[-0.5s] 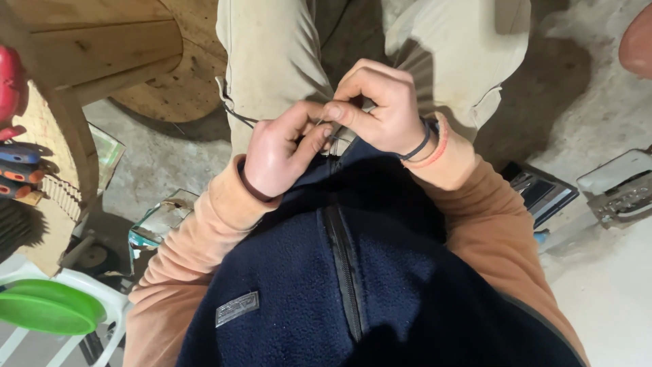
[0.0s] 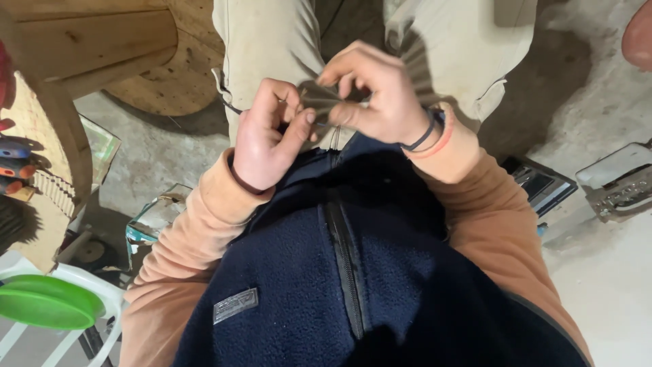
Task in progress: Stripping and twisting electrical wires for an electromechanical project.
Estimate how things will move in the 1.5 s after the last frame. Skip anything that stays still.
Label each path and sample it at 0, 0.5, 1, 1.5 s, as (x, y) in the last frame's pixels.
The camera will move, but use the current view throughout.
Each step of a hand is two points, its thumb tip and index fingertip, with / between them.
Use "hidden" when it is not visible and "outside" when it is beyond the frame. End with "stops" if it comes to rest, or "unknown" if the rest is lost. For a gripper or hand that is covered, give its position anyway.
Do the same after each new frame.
short thin wire with stripped end: (304, 112) (264, 58) (337, 66) outside
left hand: (310, 112)/(299, 104) (280, 49)/(251, 53) (321, 53)/(303, 42) outside
right hand: (335, 99)/(335, 75) (405, 99)/(419, 95) (377, 106)/(385, 99) (432, 52)/(430, 54)

